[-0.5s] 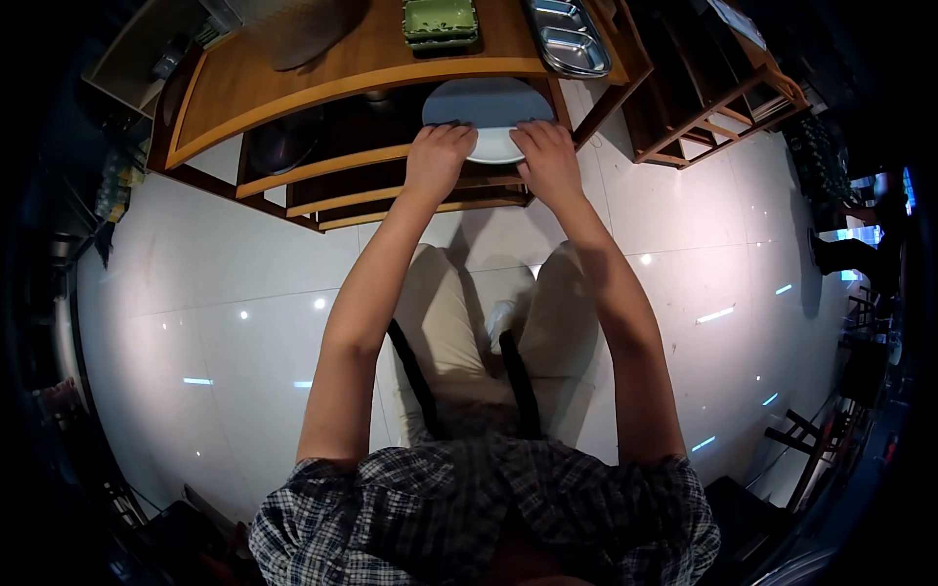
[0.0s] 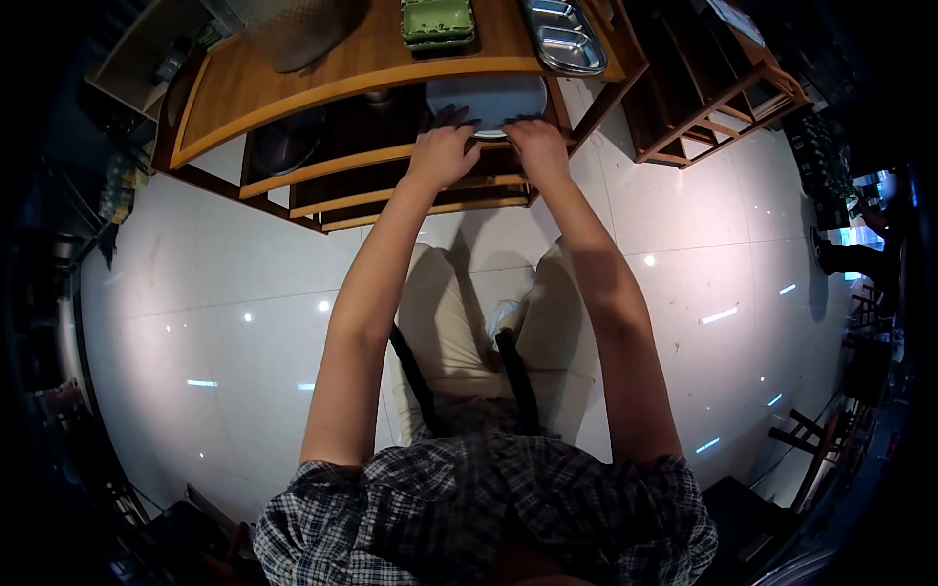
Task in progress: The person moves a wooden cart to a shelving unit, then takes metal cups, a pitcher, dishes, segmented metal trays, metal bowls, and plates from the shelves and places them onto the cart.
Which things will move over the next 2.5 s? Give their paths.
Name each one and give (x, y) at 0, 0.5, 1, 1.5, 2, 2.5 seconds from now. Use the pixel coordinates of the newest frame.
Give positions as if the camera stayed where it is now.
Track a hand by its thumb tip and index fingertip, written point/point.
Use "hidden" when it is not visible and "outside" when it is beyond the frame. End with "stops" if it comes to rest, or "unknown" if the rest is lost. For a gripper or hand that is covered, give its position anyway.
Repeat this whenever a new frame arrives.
left hand: (474, 149)/(472, 130) (475, 136)/(459, 125) (488, 151)/(469, 120) (608, 270)/(642, 143) unknown
right hand: (514, 139)/(508, 130) (511, 134)/(526, 132) (513, 151)/(517, 129) (656, 279)/(662, 185) unknown

